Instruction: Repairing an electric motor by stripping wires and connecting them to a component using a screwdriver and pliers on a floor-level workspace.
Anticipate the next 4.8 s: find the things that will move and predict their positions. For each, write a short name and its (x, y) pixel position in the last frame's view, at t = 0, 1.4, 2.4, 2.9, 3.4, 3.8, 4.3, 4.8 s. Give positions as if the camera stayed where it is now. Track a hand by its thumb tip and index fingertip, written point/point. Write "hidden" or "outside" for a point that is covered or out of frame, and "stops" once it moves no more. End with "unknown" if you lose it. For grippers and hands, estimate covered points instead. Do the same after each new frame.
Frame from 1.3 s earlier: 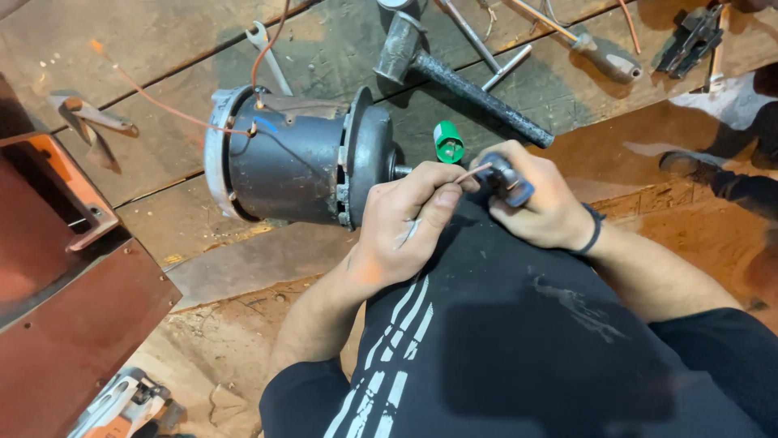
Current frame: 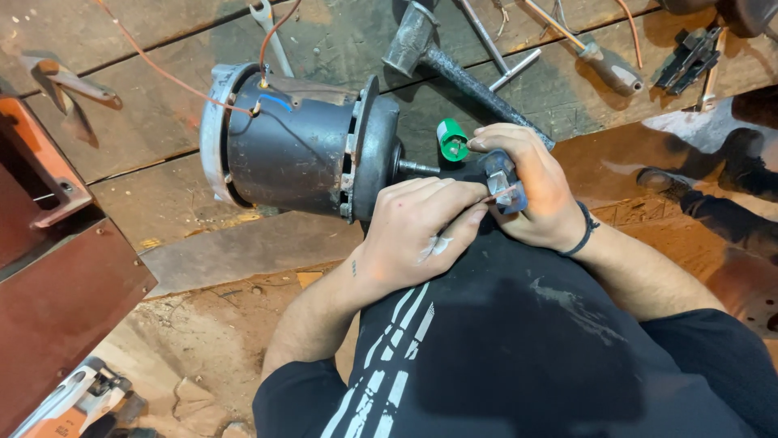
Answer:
blue-handled cutting pliers: (502, 183) (493, 195) (497, 191) (501, 196) (502, 201) (504, 203) (504, 207) (504, 229)
short brown wire: (489, 198) (484, 220) (486, 224) (488, 230) (492, 239) (494, 243) (493, 244) (503, 269)
left hand: (483, 205)/(490, 193) (480, 223)/(474, 225) (478, 228)/(486, 231) (482, 231)/(488, 240) (486, 238)/(491, 238) (489, 245)/(493, 245) (485, 244)/(488, 258) (499, 275)/(502, 276)
right hand: (472, 191)/(480, 139) (463, 219)/(470, 148) (479, 183)/(478, 144) (478, 186)/(480, 155) (478, 202)/(477, 156) (472, 208)/(484, 167) (482, 198)/(483, 175) (467, 242)/(480, 217)

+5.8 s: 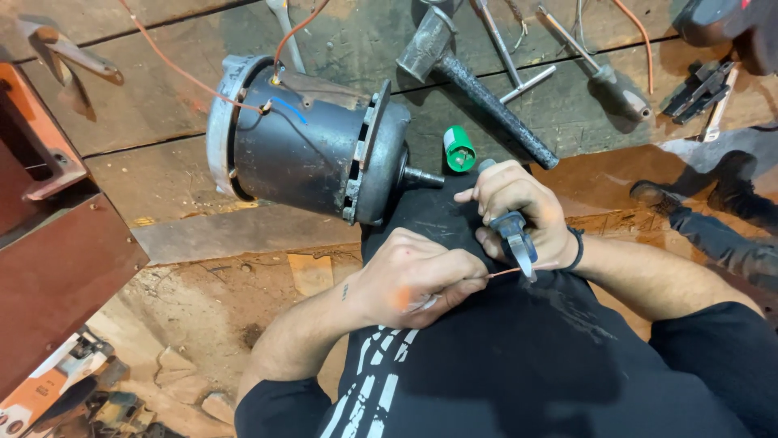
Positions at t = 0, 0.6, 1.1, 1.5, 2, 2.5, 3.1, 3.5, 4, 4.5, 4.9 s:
blue-handled cutting pliers: (512, 229) (615, 52) (536, 54) stops
short brown wire: (490, 276) (390, 245) (374, 247) (403, 235) (388, 236) (410, 243) (379, 239) (374, 237) (400, 234) (406, 277) (404, 283)
green cylindrical capacitor: (458, 148) (458, 148) (458, 148) (458, 148) (458, 148) (458, 148) (458, 148) (458, 148) (467, 183) (469, 220) (472, 221)
left hand: (479, 278)/(481, 285) (390, 256)/(394, 251) (391, 248)/(396, 237) (371, 247)/(389, 247) (422, 269)/(417, 235) (440, 247)/(455, 247) (432, 230)/(439, 227) (434, 228)/(432, 222) (456, 230)/(454, 227) (463, 259)/(464, 255) (461, 264)/(465, 259)
right hand: (469, 226)/(483, 215) (611, 67)/(615, 18) (506, 143)/(506, 107) (447, 239)/(450, 225) (461, 235)/(463, 224) (465, 229)/(461, 236) (455, 222)/(452, 214) (492, 170)/(495, 142) (466, 198)/(473, 165) (469, 238)/(481, 202) (470, 241)/(481, 207)

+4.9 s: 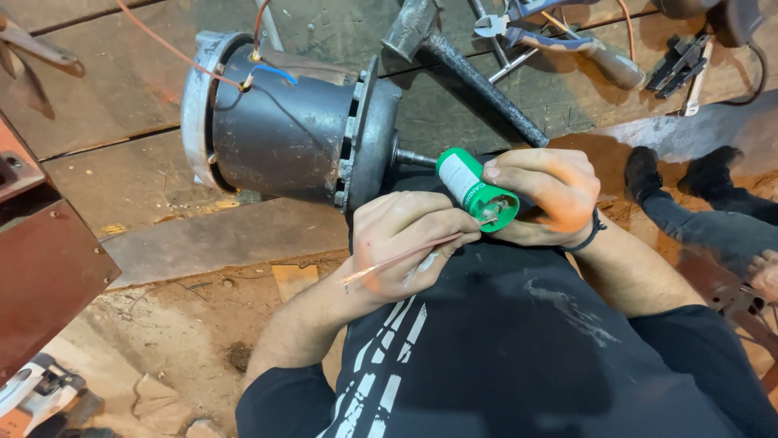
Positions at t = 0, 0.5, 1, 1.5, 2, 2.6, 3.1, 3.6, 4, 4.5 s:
short brown wire: (413, 251) (419, 250) (420, 217) (394, 187) (387, 227) (436, 222) hidden hidden hidden (412, 300)
green cylindrical capacitor: (477, 190) (480, 192) (475, 204) (464, 199) (453, 206) (453, 210) (446, 216) (445, 220) (448, 225) (457, 225)
left hand: (473, 226)/(476, 221) (479, 224)/(482, 225) (468, 227)/(475, 218) (454, 206)/(447, 195) (441, 228)/(434, 200) (427, 222)/(433, 210) (439, 225)/(449, 218) (438, 236)/(444, 231) (442, 236)/(430, 230) (459, 249)/(433, 240)
right hand: (476, 211)/(486, 175) (479, 212)/(488, 177) (470, 213)/(479, 178) (455, 199)/(472, 169) (446, 214)/(460, 179) (453, 226)/(459, 185) (442, 225)/(452, 189) (443, 234)/(443, 198) (444, 244)/(444, 204) (452, 245)/(443, 207)

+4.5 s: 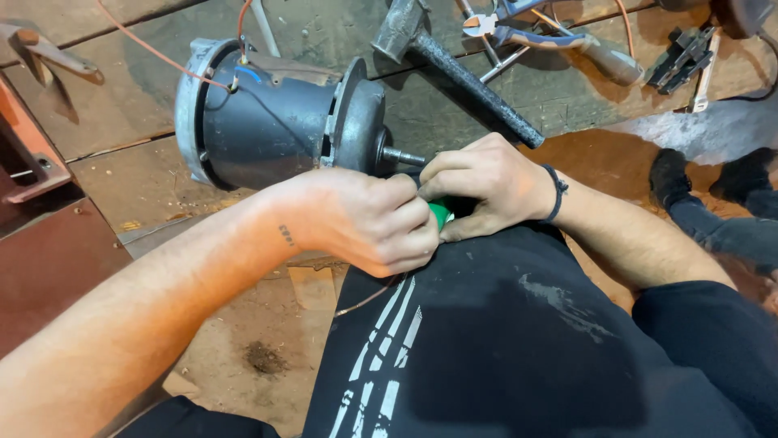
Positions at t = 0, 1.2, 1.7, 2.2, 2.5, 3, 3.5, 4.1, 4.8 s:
short brown wire: (387, 287) (398, 289) (388, 278) (384, 281) (359, 289) hidden hidden hidden hidden
green cylindrical capacitor: (438, 217) (436, 213) (430, 214) (433, 210) (432, 212) (429, 216) (425, 212) stops
left hand: (432, 237)/(410, 230) (430, 225)/(413, 223) (422, 218)/(415, 214) (427, 220)/(408, 221) (428, 237)/(416, 232) (418, 231)/(421, 217) (399, 224)/(421, 213) (403, 235)/(426, 217) (396, 224)/(422, 204)

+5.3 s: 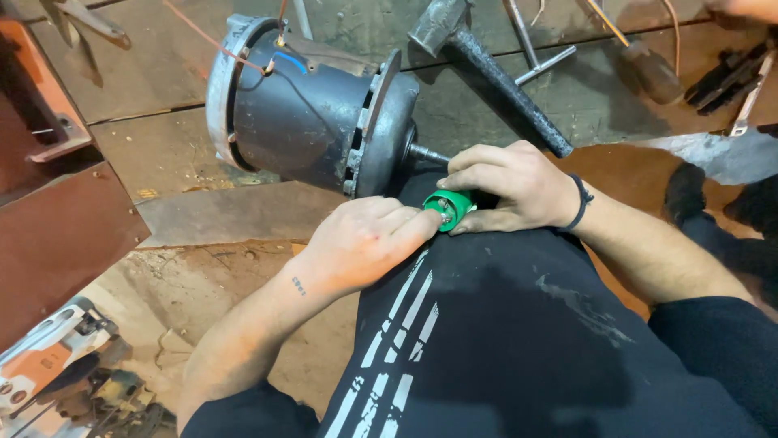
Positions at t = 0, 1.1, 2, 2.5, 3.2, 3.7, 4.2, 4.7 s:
short brown wire: hidden hidden (342, 198) (355, 210) (358, 194) stops
green cylindrical capacitor: (449, 208) (445, 207) (458, 193) (454, 229) (451, 226) (446, 224) (448, 223) (456, 217)
left hand: (429, 228)/(441, 211) (426, 222)/(440, 217) (456, 222)/(448, 195) (453, 245)/(455, 222) (446, 238)/(447, 218) (444, 242)/(444, 218) (443, 235)/(444, 212) (454, 234)/(457, 212)
right hand: (454, 229)/(445, 188) (452, 228)/(444, 187) (454, 219)/(464, 171) (473, 239)/(478, 212) (481, 227)/(504, 205) (470, 204)/(466, 189) (471, 210)/(464, 187) (463, 233)/(467, 224)

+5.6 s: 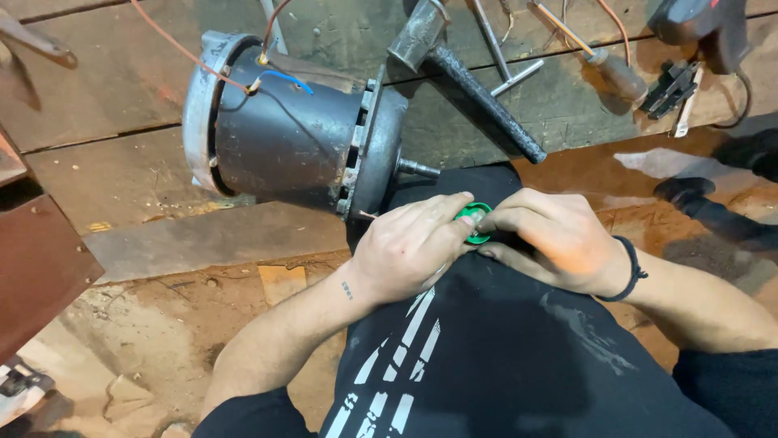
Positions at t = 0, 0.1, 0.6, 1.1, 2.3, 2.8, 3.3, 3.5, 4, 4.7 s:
short brown wire: (368, 215) (367, 215) (373, 214) (378, 204) (358, 209) (362, 213) (360, 203) (363, 202) (354, 213) (419, 223)
green cylindrical capacitor: (474, 223) (473, 225) (474, 231) (474, 239) (475, 220) (451, 219) (461, 208) (463, 208) (481, 221) (464, 207)
left hand: (473, 237)/(470, 219) (474, 238)/(471, 221) (472, 245)/(474, 225) (471, 253)/(475, 234) (473, 232)/(479, 215) (480, 232)/(494, 217) (479, 230)/(502, 207) (484, 230)/(511, 204) (480, 238)/(492, 203) (420, 234)/(420, 203)
right hand: (484, 238)/(484, 220) (482, 239)/(482, 221) (480, 249)/(481, 232) (479, 251)/(472, 240) (486, 241)/(495, 229) (490, 237)/(494, 225) (480, 232)/(498, 225) (485, 234)/(495, 227) (486, 247)/(514, 161) (451, 228)/(461, 177)

